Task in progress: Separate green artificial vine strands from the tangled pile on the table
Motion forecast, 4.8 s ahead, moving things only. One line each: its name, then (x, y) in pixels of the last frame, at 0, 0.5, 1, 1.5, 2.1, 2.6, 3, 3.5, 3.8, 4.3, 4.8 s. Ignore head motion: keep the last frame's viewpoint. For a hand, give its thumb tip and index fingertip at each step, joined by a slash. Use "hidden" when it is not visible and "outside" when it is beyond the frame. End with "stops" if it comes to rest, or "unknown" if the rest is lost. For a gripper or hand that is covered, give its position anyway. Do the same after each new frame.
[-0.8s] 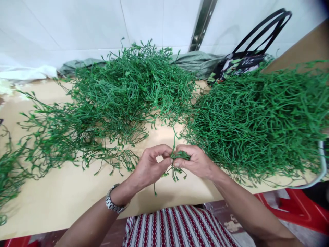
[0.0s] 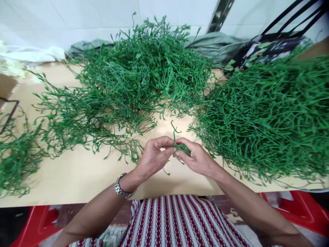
branched green artificial vine sprig: (173, 148) (170, 154) (168, 156) (167, 183) (171, 182) (174, 198) (177, 217) (165, 150) (163, 149) (157, 164) (156, 151)
small bunch of green vine strands: (184, 148) (180, 154) (179, 155) (178, 184) (179, 182) (195, 197) (205, 208) (187, 150) (180, 153) (184, 178) (190, 152)
left hand: (175, 149)/(175, 152) (171, 156)/(170, 160) (170, 158)/(167, 162) (157, 181)/(157, 185) (169, 176)/(167, 187) unknown
right hand: (175, 153)/(173, 148) (170, 158)/(171, 159) (170, 159)/(170, 159) (178, 180)/(177, 185) (179, 182)/(179, 180) (198, 192)/(199, 200) (204, 205)/(216, 214) (176, 162)/(175, 153) (169, 160)/(173, 164) (176, 186)/(183, 190) (181, 156)/(178, 161)

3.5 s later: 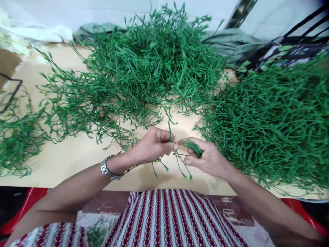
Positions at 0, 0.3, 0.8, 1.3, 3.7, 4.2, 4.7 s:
branched green artificial vine sprig: (172, 145) (170, 145) (165, 158) (164, 145) hidden (57, 221) hidden
small bunch of green vine strands: (193, 148) (186, 150) (190, 175) (198, 150) hidden hidden hidden
left hand: (180, 147)/(177, 153) (181, 148)/(178, 154) (174, 148)/(168, 161) (177, 130)/(175, 138) unknown
right hand: (182, 158)/(181, 149) (175, 156)/(177, 161) (182, 182)/(187, 187) (188, 153)/(184, 157) unknown

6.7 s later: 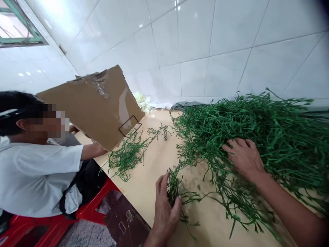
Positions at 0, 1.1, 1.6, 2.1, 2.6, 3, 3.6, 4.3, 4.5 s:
branched green artificial vine sprig: (160, 131) (167, 120) (188, 150) (245, 229) outside outside outside outside outside
loose tangle of green artificial vines: (206, 165) (197, 160) (200, 150) (199, 161) stops
left hand: (176, 194)/(169, 173) (171, 114)/(170, 112) unknown
right hand: (230, 151)/(225, 150) (187, 209)/(180, 198) (195, 181)/(188, 174) outside/(274, 241) outside outside outside outside outside/(304, 246)

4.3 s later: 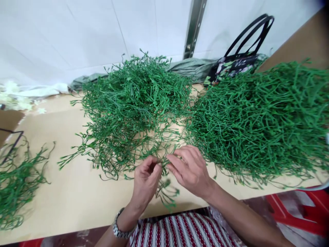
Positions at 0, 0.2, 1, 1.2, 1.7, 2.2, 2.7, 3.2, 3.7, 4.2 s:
branched green artificial vine sprig: (163, 175) (163, 179) (155, 176) (158, 180) (159, 188) (160, 188) (161, 186) (159, 182) stops
left hand: (160, 166)/(160, 171) (164, 162)/(159, 173) (154, 172)/(157, 174) (158, 176)/(161, 178) (159, 181)/(161, 184) (160, 187)/(161, 193) (159, 184)/(161, 194) (158, 179)/(161, 185) (158, 181)/(161, 182) (154, 182)/(157, 192)
right hand: (171, 167)/(167, 160) (168, 166)/(165, 162) (158, 173)/(158, 170) (159, 181)/(162, 184) (164, 183)/(162, 183) (163, 192)/(162, 188) (167, 182)/(166, 183) (163, 178)/(161, 178) (164, 179)/(161, 178) (169, 181)/(168, 186)

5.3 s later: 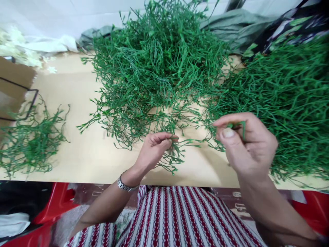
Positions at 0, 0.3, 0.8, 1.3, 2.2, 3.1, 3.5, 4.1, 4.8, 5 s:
branched green artificial vine sprig: (173, 150) (174, 150) (176, 150) (175, 151) (179, 155) (173, 152) (175, 151) (174, 154) (176, 154) (178, 152)
small bunch of green vine strands: (235, 126) (186, 141) (187, 144) (189, 152) hidden (183, 143) (185, 146) (183, 154) (217, 154) (247, 145)
left hand: (173, 142)/(179, 139) (171, 146)/(178, 135) (175, 147)/(179, 140) (174, 142)/(174, 144) (173, 154)/(172, 163) (178, 139)/(176, 141) (179, 139)/(176, 138) (178, 140)/(172, 143) (179, 134)/(175, 138) (185, 133)/(182, 136)
right hand: (213, 134)/(207, 129) (181, 144)/(179, 137) (183, 147)/(181, 145) (184, 151)/(181, 148) (184, 152)/(184, 157) (177, 147)/(175, 140) (179, 146)/(176, 138) (177, 156)/(174, 159) (218, 160)/(214, 168) (228, 145)/(219, 146)

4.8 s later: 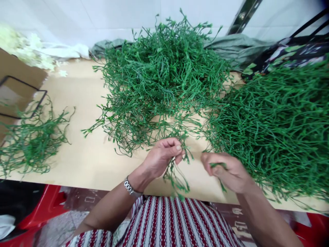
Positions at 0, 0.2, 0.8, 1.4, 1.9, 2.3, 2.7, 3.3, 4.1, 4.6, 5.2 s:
branched green artificial vine sprig: (177, 165) (179, 163) (185, 165) (185, 164) (186, 162) (185, 164) (183, 158) (179, 158) (180, 164) (175, 163) (177, 157)
small bunch of green vine strands: (218, 168) (248, 162) (191, 163) (195, 160) (194, 161) (193, 167) (198, 171) (191, 160) (192, 162) (191, 176) (196, 157)
left hand: (181, 145)/(177, 148) (187, 144)/(184, 146) (189, 143)/(185, 149) (189, 158)/(182, 161) (184, 161)/(182, 167) (179, 167)/(176, 173) (175, 164)/(171, 172) (183, 153)/(181, 156) (180, 153)/(176, 152) (180, 151)/(174, 156) (182, 151)/(180, 152)
right hand: (220, 174)/(215, 182) (230, 160)/(221, 161) (182, 166)/(184, 166) (186, 162)/(188, 158) (189, 162)/(188, 165) (190, 166)/(192, 173) (195, 173)/(194, 178) (181, 163)/(180, 162) (182, 162)/(186, 168) (183, 176)/(184, 183) (189, 155)/(188, 161)

